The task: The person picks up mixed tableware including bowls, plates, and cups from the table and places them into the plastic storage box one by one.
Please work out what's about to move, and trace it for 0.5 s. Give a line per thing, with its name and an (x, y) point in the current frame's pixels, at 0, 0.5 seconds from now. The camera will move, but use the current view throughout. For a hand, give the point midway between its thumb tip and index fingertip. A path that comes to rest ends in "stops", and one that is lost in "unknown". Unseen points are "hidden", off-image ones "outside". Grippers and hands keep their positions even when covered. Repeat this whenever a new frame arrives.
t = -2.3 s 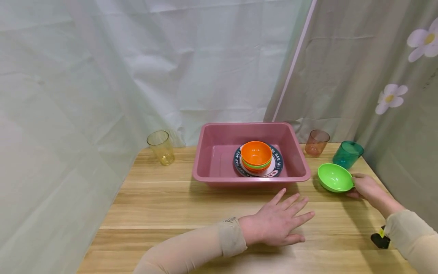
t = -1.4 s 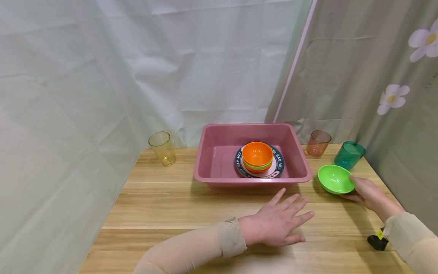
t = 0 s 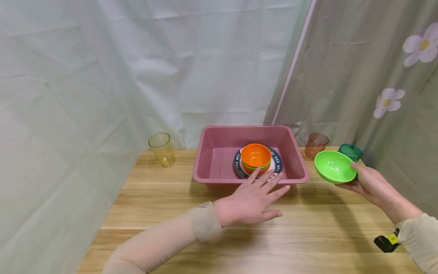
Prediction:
green plastic bowl: (335, 167) (309, 164)
left hand: (279, 201) (252, 189)
right hand: (342, 163) (313, 157)

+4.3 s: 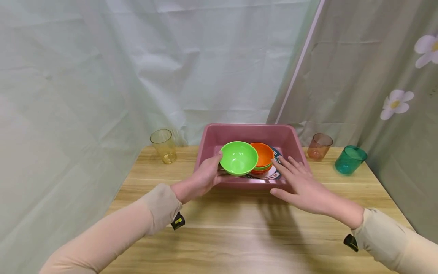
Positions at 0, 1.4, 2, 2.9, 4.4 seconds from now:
green plastic bowl: (239, 158) (255, 142) (260, 147) (258, 153) (258, 153)
left hand: (219, 152) (239, 135) (242, 138) (238, 147) (240, 158)
right hand: (265, 176) (269, 187) (269, 188) unknown

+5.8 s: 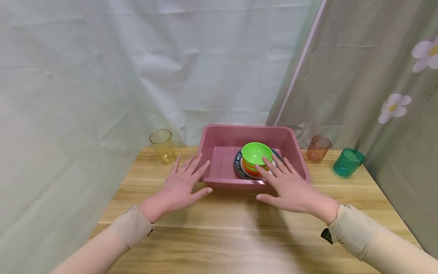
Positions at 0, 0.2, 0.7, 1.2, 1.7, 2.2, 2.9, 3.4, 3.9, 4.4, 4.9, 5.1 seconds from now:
yellow transparent cup: (163, 147) (163, 147) (163, 147) (163, 147) (163, 147) (163, 147) (163, 146) (163, 148) (163, 147) (160, 145) (162, 136) (170, 136)
left hand: (202, 175) (182, 170) (152, 167) (144, 164) (145, 151) (150, 145) (155, 142) (155, 144) (158, 152) (156, 152) (158, 143) (165, 143)
right hand: (249, 182) (234, 180) (201, 181) unknown

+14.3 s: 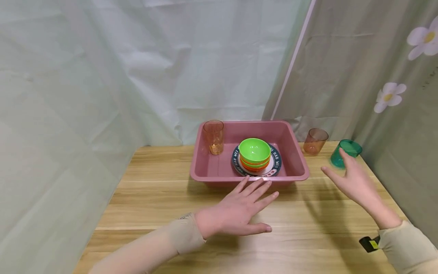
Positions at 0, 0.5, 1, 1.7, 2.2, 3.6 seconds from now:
teal transparent mug: (346, 153) (346, 153) (346, 153) (347, 154) (346, 154) (341, 139)
left hand: (268, 211) (293, 217) (309, 223) unknown
right hand: (325, 157) (346, 161) (353, 164) (345, 156) (339, 157) (335, 142)

